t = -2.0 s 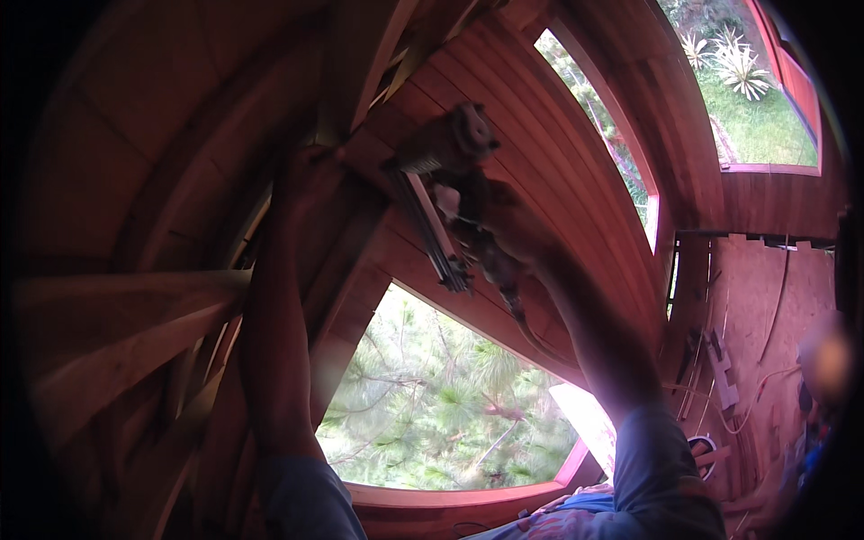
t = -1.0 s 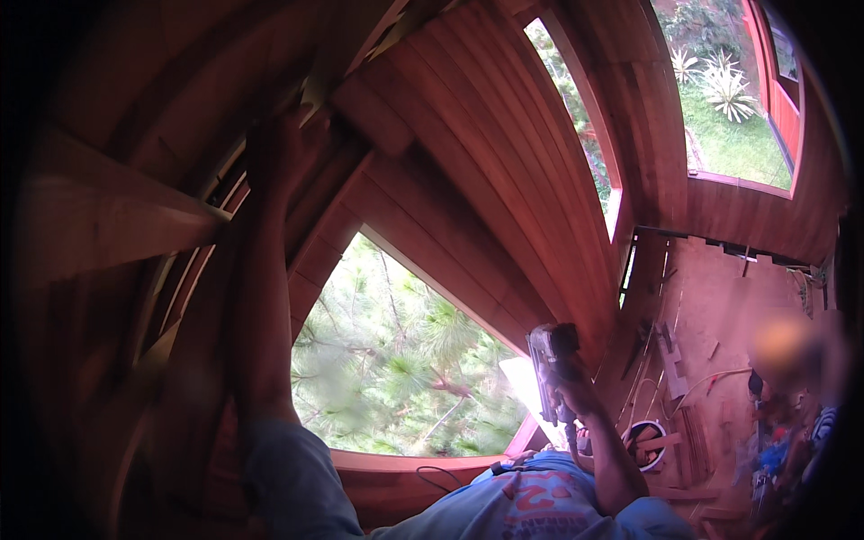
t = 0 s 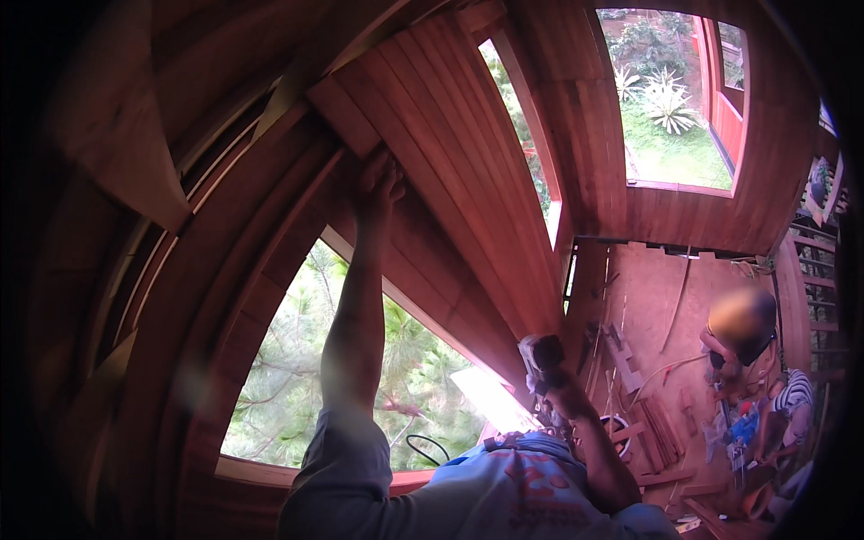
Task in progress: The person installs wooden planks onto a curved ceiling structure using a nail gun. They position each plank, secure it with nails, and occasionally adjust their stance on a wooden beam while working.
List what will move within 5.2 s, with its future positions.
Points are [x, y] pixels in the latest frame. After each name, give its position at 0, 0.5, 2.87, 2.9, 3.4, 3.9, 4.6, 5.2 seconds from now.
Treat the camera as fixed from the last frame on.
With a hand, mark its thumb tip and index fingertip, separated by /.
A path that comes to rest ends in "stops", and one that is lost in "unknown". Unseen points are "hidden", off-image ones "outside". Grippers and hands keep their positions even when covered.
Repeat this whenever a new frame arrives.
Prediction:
pneumatic nail gun: [543, 367] [531, 370] [575, 427] [576, 427] [612, 470] [623, 493] [617, 479] [603, 487]
left hand: [391, 167]/[389, 156] [315, 222]/[320, 207] unknown
right hand: [530, 379]/[540, 386] [521, 389]/[526, 383] [575, 450]/[574, 440] [576, 450]/[574, 441] [612, 474]/[613, 466] [619, 489]/[613, 494] [604, 493]/[610, 488] [591, 499]/[610, 494]

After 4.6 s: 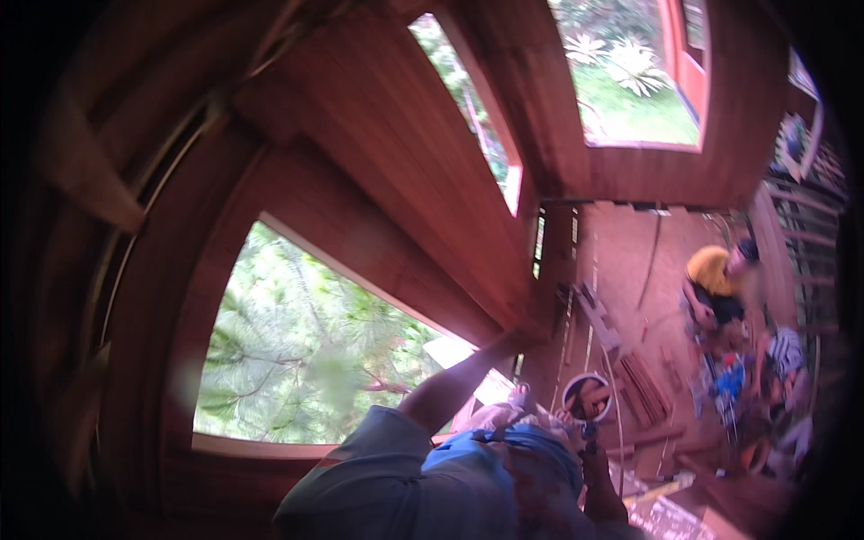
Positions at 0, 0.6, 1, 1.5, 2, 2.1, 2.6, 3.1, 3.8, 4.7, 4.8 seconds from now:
pneumatic nail gun: [589, 437] [576, 446] [553, 457] [537, 449] [571, 436] [573, 434] [552, 437] [549, 438] [555, 445] [573, 439] [575, 433]
stack of short wooden planks: hidden hidden hidden hidden hidden [694, 322] [694, 322] [694, 322] [694, 322] [524, 357] [499, 368]
left hand: [541, 343]/[545, 339] [566, 358]/[563, 355] [567, 386]/[561, 386] [557, 387]/[552, 385] [578, 385]/[574, 384] [577, 386]/[573, 385] [613, 357]/[606, 353] [634, 359]/[636, 345] [635, 353]/[658, 331] [507, 387]/[493, 374] [485, 391]/[471, 383]
right hand: [577, 452]/[583, 447] [564, 459]/[585, 453] [542, 470]/[561, 464] [530, 458]/[548, 448] [564, 434]/[571, 439] [568, 432]/[572, 438] [550, 434]/[556, 445] [546, 438]/[555, 447] [552, 443]/[564, 452] [563, 440]/[567, 443] [564, 436]/[568, 438]

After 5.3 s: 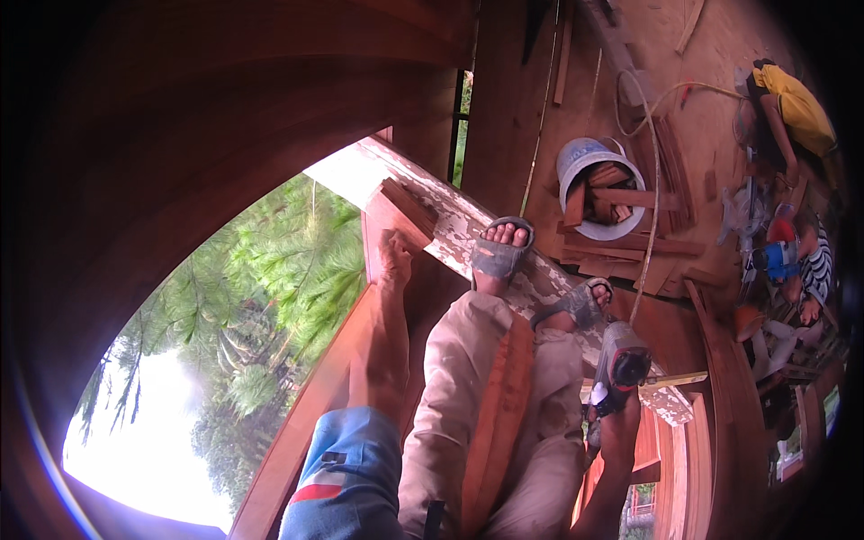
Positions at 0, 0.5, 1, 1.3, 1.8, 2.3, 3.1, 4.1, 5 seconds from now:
pneumatic nail gun: [618, 369] [609, 353] [614, 349] [623, 368] [624, 404] outside [676, 533] outside outside
stack of short wooden planks: [400, 216] [385, 206] [387, 208] [404, 215] [380, 237] hidden hidden hidden hidden
short reddish wooden plank: hidden hidden hidden [390, 219] [367, 274] hidden hidden hidden hidden
left hand: [394, 231]/[395, 236] [471, 238]/[465, 224] [510, 239]/[512, 221] [414, 237]/[376, 218] [418, 295]/[368, 262] unknown
right hand: [598, 391]/[605, 377] [587, 376]/[597, 361] [594, 372]/[602, 358] [601, 392]/[610, 374] [598, 437]/[610, 403] outside/[624, 535] outside/[660, 526] outside outside

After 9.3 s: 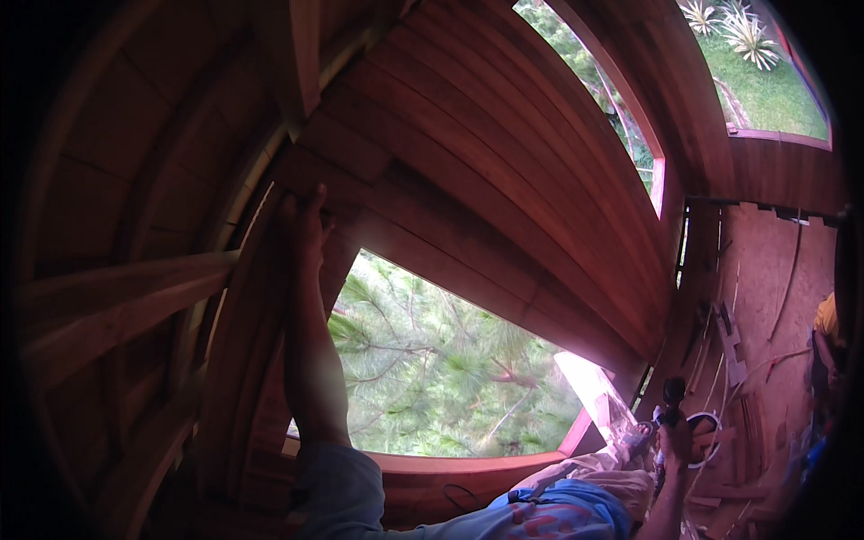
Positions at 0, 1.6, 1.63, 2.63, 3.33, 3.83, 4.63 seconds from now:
pneumatic nail gun: [671, 402] [498, 339] [498, 339] [505, 329] [508, 325] [495, 280] [419, 208]
left hand: [320, 183]/[311, 185] [319, 196]/[310, 201] [319, 196]/[309, 201] [313, 195]/[303, 202] [313, 196]/[307, 200] [318, 193]/[309, 205] [322, 192]/[318, 197]
right hand: [659, 409]/[663, 411] [481, 371]/[485, 353] [482, 371]/[486, 352] [487, 353]/[493, 338] [489, 349]/[496, 336] [475, 310]/[484, 300] [412, 236]/[409, 217]

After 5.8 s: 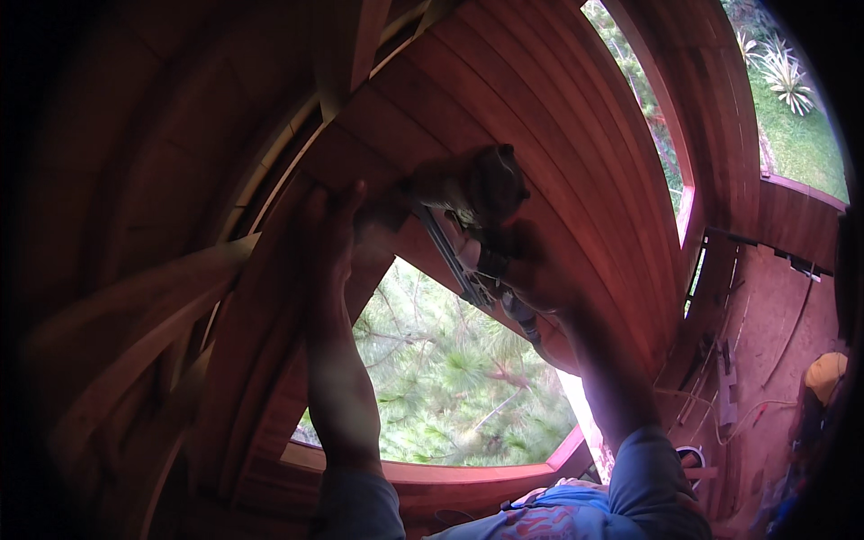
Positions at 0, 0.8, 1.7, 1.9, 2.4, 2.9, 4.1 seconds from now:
pneumatic nail gun: [473, 212] [474, 200] [513, 248] [520, 260] [524, 266] [484, 188] [401, 128]
left hand: [359, 185]/[348, 186] [362, 178]/[354, 182] [359, 183]/[357, 188] [358, 180]/[350, 192] [357, 187]/[345, 197] [360, 185]/[356, 191] [370, 185]/[366, 176]
right hand: [468, 252]/[461, 244] [461, 245]/[454, 217] [500, 285]/[491, 259] [510, 295]/[508, 289] [515, 307]/[506, 300] [473, 233]/[463, 228] [405, 169]/[402, 169]

